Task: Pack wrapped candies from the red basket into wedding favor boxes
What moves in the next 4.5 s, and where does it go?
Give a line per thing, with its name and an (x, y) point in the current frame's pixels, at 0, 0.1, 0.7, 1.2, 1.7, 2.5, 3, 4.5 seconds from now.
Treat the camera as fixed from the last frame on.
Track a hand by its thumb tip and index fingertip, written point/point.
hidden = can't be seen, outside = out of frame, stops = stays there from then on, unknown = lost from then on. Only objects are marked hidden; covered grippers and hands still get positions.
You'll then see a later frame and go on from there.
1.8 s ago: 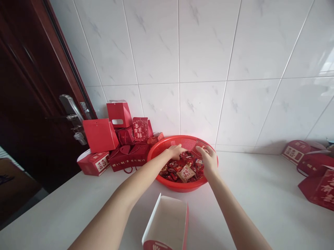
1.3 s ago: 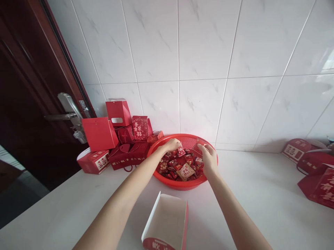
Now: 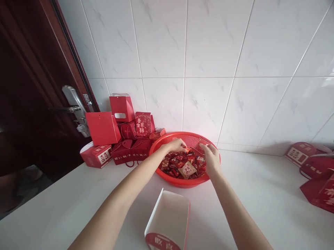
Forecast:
left hand: (186, 151)/(184, 153) (187, 150)/(185, 152) (195, 150)/(196, 144) (174, 174)/(184, 167) (185, 156)/(189, 155) (182, 144)/(187, 147) (180, 149)/(182, 154) (179, 170)/(180, 166)

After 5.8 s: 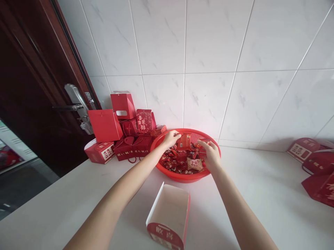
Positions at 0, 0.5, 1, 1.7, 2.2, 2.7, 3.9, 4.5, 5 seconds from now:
left hand: (180, 135)/(179, 138) (177, 133)/(176, 137) (181, 139)/(182, 138) (175, 162)/(181, 156) (186, 153)/(193, 145) (189, 145)/(191, 142) (188, 137)/(188, 136) (182, 139)/(187, 145) (178, 160)/(179, 160)
right hand: (196, 139)/(204, 145) (196, 139)/(201, 143) (196, 140)/(200, 143) (195, 139)/(200, 144) (198, 135)/(200, 144) (196, 137)/(201, 142) (194, 139)/(198, 142) (190, 141)/(193, 145) (191, 141)/(196, 144)

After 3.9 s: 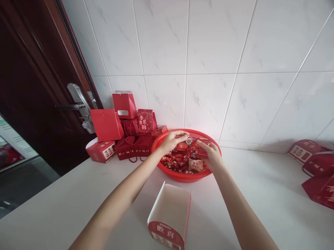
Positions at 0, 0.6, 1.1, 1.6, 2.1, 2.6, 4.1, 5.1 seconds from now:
bunch of red wrapped candies: (202, 149) (200, 150) (201, 150) (202, 149) (200, 145) (205, 149) (220, 143) (198, 154)
small red and white wrapped candy: hidden hidden hidden hidden (181, 146) (174, 146) hidden (178, 148)
left hand: (189, 137)/(189, 136) (183, 139)/(188, 145) (179, 160)/(180, 160) unknown
right hand: (196, 139)/(199, 143) (191, 141)/(194, 145) (192, 142)/(197, 144) (194, 139)/(198, 144) (188, 140)/(193, 141) (188, 143)/(195, 141) (205, 138)/(208, 137) (184, 153)/(186, 148)

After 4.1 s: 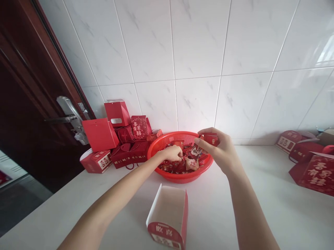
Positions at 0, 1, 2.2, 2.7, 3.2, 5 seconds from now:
bunch of red wrapped candies: (208, 142) (190, 154) (182, 164) (173, 185) (182, 170) (183, 173)
small red and white wrapped candy: hidden (172, 150) (168, 162) (159, 163) (163, 168) hidden
left hand: (181, 160)/(181, 159) (175, 153)/(173, 147) (167, 153)/(171, 160) (159, 152)/(159, 163) (162, 160)/(163, 170) unknown
right hand: (195, 139)/(198, 137) (177, 155)/(180, 150) (168, 163)/(171, 165) (170, 190)/(162, 190) (168, 181)/(168, 177) (178, 165)/(180, 163)

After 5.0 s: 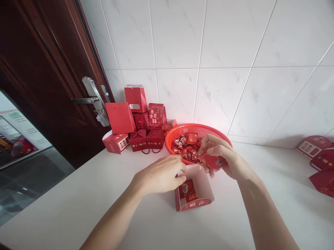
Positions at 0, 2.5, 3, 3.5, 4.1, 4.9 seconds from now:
bunch of red wrapped candies: (212, 160) (191, 192) (191, 192) hidden hidden hidden
right hand: (206, 153)/(208, 151) (210, 202)/(203, 205) (211, 205)/(207, 215) (207, 211)/(202, 203) (207, 210)/(202, 208) (208, 209)/(203, 208)

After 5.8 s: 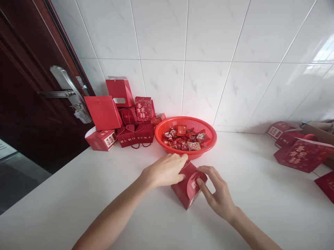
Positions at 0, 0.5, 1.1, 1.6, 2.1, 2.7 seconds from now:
red wedding favor box with white lining: (188, 185) (195, 186) (205, 181) (209, 179) (221, 176) (278, 167)
left hand: (180, 176)/(183, 171) (192, 186)/(189, 178) (208, 176)/(205, 167) (207, 174)/(209, 164) (204, 173)/(203, 162) (196, 183)/(198, 182)
right hand: (200, 178)/(196, 172) (204, 171)/(199, 168) (212, 162)/(209, 161) (212, 183)/(205, 157) (220, 184)/(209, 160) (284, 165)/(279, 151)

